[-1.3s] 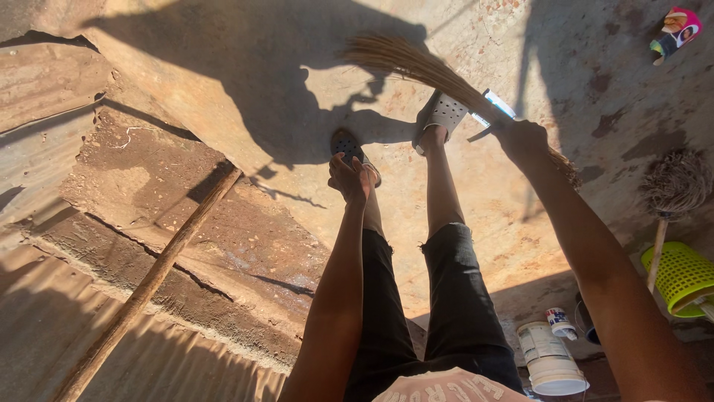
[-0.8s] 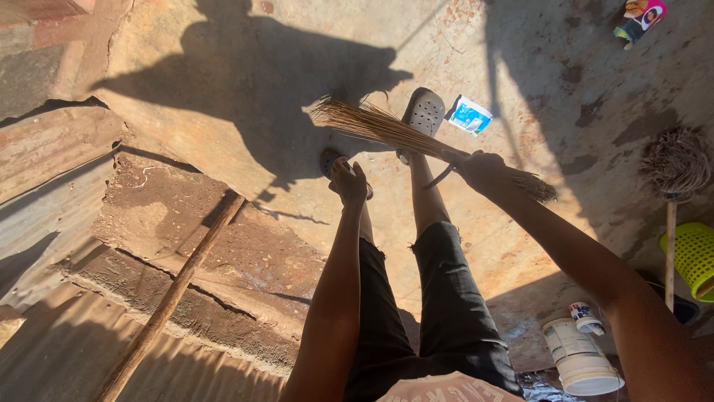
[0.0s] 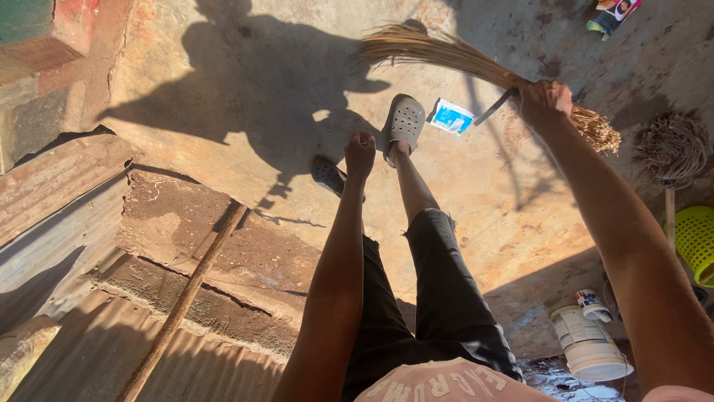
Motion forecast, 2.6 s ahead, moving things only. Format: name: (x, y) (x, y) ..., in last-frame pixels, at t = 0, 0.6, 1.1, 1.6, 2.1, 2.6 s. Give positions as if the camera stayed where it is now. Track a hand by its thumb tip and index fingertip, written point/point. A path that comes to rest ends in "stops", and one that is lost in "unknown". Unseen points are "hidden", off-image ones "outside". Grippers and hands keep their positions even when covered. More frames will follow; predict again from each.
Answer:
straw hand broom: (493, 74) (532, 65) (534, 79) (422, 215) (418, 177) (448, 201)
left hand: (371, 140)/(368, 138) (364, 118)/(361, 116) (369, 105)/(365, 101) (374, 113)/(372, 109) (376, 137)/(375, 132) (391, 142)/(390, 136)
right hand: (515, 92)/(515, 94) (533, 97)/(540, 86) (530, 109)/(541, 87) (427, 220)/(404, 216) (399, 179)/(399, 180) (436, 194)/(435, 196)

